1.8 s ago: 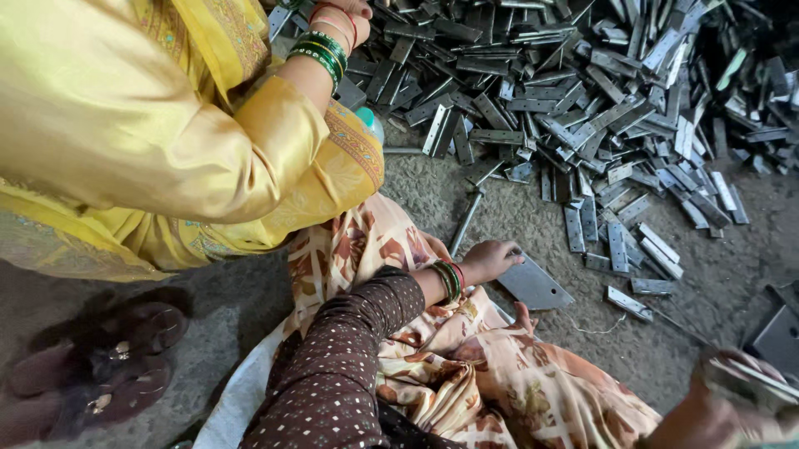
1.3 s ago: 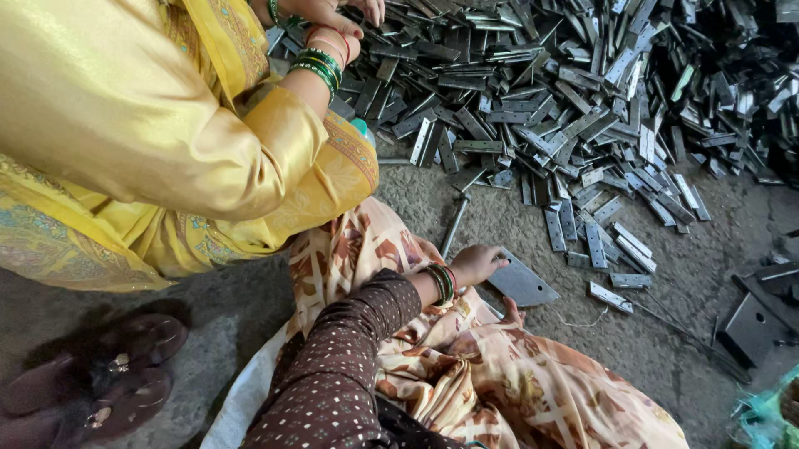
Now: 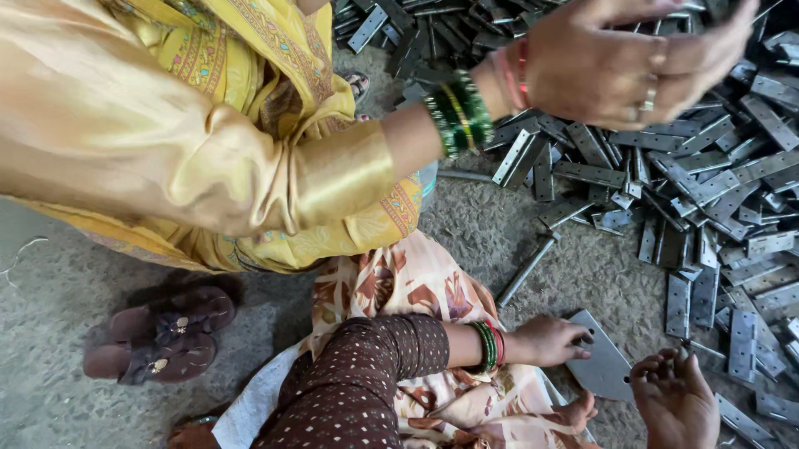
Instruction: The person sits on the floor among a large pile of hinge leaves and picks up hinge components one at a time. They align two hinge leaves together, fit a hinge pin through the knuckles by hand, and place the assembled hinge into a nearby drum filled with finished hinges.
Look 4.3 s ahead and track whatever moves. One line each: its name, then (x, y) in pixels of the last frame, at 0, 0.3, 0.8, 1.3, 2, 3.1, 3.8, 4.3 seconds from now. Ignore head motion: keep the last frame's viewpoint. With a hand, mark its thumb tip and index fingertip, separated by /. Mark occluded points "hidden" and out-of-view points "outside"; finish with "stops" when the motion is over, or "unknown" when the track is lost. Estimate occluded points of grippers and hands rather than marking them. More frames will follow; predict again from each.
grey angled metal plate with hole: (599, 358) (593, 351) (576, 343) stops
left hand: (588, 358)/(587, 342) (585, 369)/(588, 355) (581, 376)/(579, 360) (575, 375)/(578, 359) (563, 377)/(559, 375) (564, 369)/(550, 370) (552, 373)/(544, 372) (560, 377)/(552, 378)
right hand: (699, 361)/(682, 356) (655, 353)/(640, 351) (639, 349)/(625, 345) (637, 351)/(625, 346) (647, 352)/(614, 333) (609, 340)/(586, 332) (603, 343)/(586, 337) (596, 350)/(579, 344)

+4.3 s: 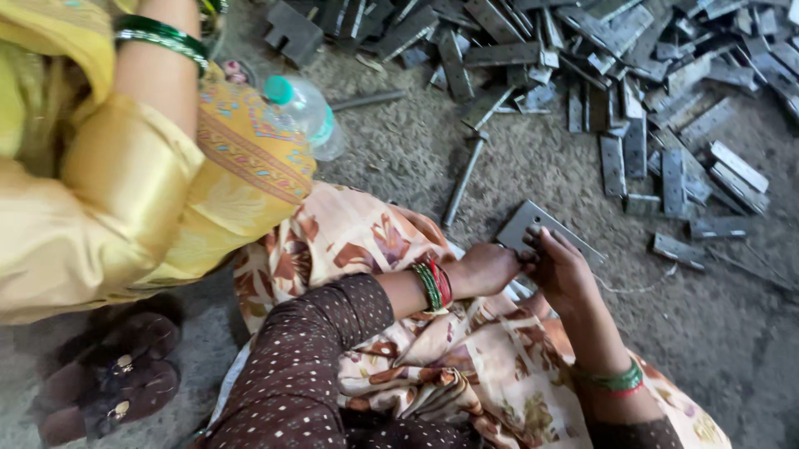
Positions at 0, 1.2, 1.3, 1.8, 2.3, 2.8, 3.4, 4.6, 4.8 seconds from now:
bunch of steel hinges: (487, 106) (487, 106) (487, 106) (494, 89) (515, 162) (555, 190) (566, 202) (600, 202) (601, 197)
brass-tinted steel hinge: hidden hidden hidden hidden hidden hidden hidden (518, 43) (514, 72)
left hand: (523, 267)/(518, 269) (495, 190)/(493, 176) (496, 149)/(492, 137) (486, 104)/(479, 98) (514, 171)/(507, 159) (529, 206)/(527, 196) (553, 204)/(550, 195) (513, 40)/(513, 35) (521, 71)/(520, 62)
right hand: (549, 232)/(533, 231) (591, 202)/(580, 199) (606, 196)/(594, 190) (613, 180)/(601, 174) (629, 180)/(620, 174) (595, 193)/(585, 200) (590, 200)/(575, 198) (643, 203)/(627, 191) (643, 198)/(628, 187)

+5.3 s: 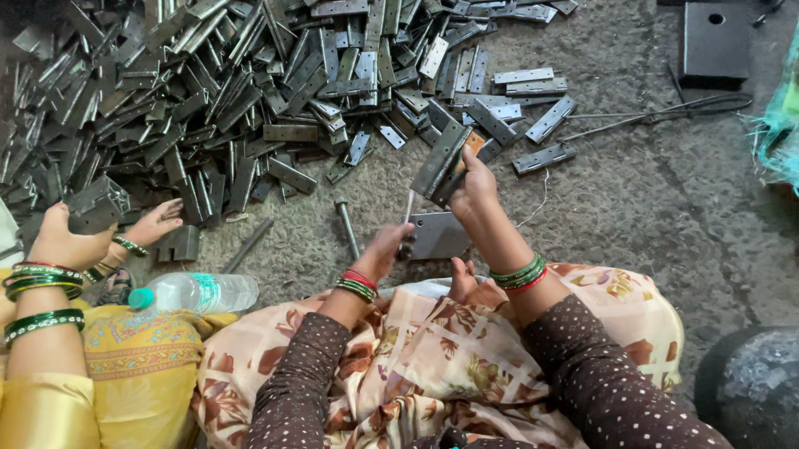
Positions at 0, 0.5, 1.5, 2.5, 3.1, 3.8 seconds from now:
bunch of steel hinges: (446, 162) (443, 170) (426, 196) (418, 201) (418, 194) (442, 186)
brass-tinted steel hinge: (407, 218) (397, 221) (377, 185) (403, 194) (401, 181) (433, 183)
left hand: (413, 224)/(415, 232) (404, 226)/(405, 223) (378, 205)/(369, 194) (403, 204)/(401, 195) (388, 192)/(385, 187) (367, 153)/(357, 153)
right hand: (468, 141)/(449, 141) (462, 147)/(446, 149) (432, 167)/(435, 176) (416, 186)/(418, 189) (424, 189)/(423, 183) (449, 167)/(441, 173)

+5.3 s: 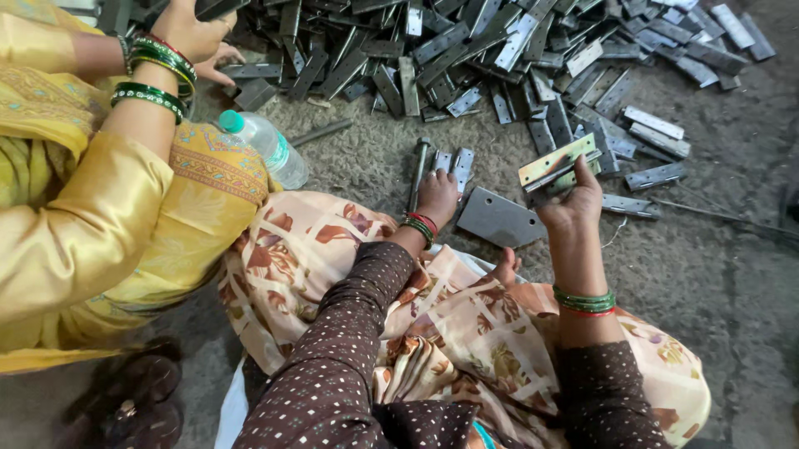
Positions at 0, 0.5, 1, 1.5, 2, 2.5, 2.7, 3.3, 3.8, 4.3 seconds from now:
bunch of steel hinges: (562, 170) (570, 234) (535, 222) (525, 218) (528, 213) stops
brass-tinted steel hinge: (557, 161) (563, 225) (533, 215) hidden hidden hidden hidden hidden hidden hidden
steel hinge with screw holes: (462, 168) (461, 164) (469, 155) (535, 203) (529, 199) (519, 201) stops
steel hinge with screw holes: (441, 163) (441, 163) (441, 163) (441, 163) (428, 166) (427, 164) (427, 165) (414, 160) (467, 170) (464, 187)
left hand: (463, 191)/(451, 174) (457, 177)/(449, 172) (462, 164)/(464, 156) (522, 228)/(525, 219) (444, 192)/(438, 181) (433, 182)/(424, 168) (427, 180)/(419, 170) (419, 169)/(415, 153) (448, 185)/(460, 158) (446, 199)/(461, 171)
right hand: (586, 155)/(567, 149) (592, 220)/(578, 217) (566, 210)/(545, 205) (542, 202)/(524, 204) (545, 209)/(533, 209) stops

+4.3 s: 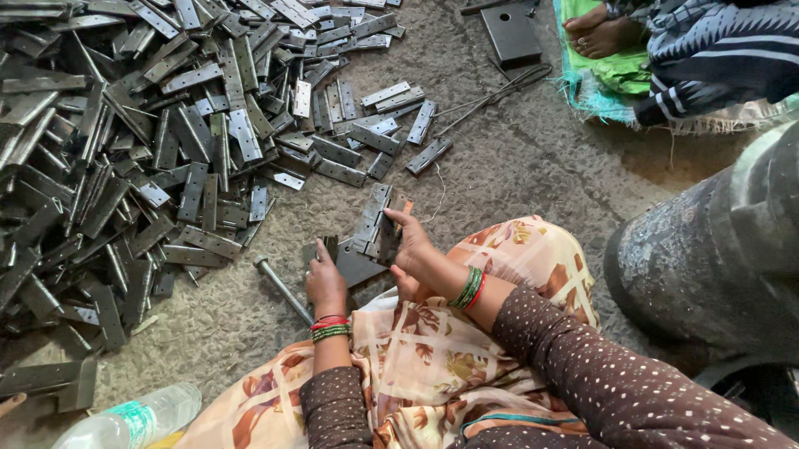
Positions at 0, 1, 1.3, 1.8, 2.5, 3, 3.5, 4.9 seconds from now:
steel hinge with screw holes: (328, 249) (333, 239) (334, 239) (342, 242) (324, 219) (368, 228) stops
dark steel hinge: (310, 257) (310, 257) (310, 257) (310, 257) (310, 257) (310, 257) (311, 256) (320, 232)
left hand: (328, 269)/(315, 241) (336, 256)/(315, 231) (332, 257)/(322, 229) (341, 257)/(343, 234) (324, 235)/(300, 206) (318, 260)/(313, 259) (315, 265)/(312, 263) (325, 236)/(307, 233)

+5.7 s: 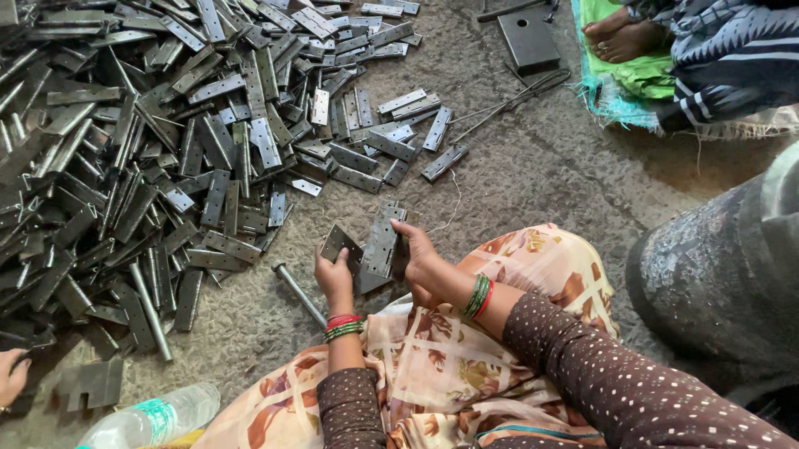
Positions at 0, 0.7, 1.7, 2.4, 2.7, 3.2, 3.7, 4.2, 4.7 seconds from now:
dark steel hinge: (341, 247) (360, 249) (377, 257) stops
left hand: (345, 243)/(328, 238) (355, 246)/(321, 217) (341, 239)/(335, 233) (344, 240)/(338, 234) (344, 240)/(339, 234) (346, 241)/(338, 234) (349, 240)/(340, 234) (353, 241)/(344, 235) (359, 243)/(350, 235)
right hand: (393, 220)/(386, 229) (386, 222)/(373, 237) (381, 235)/(384, 233) stops

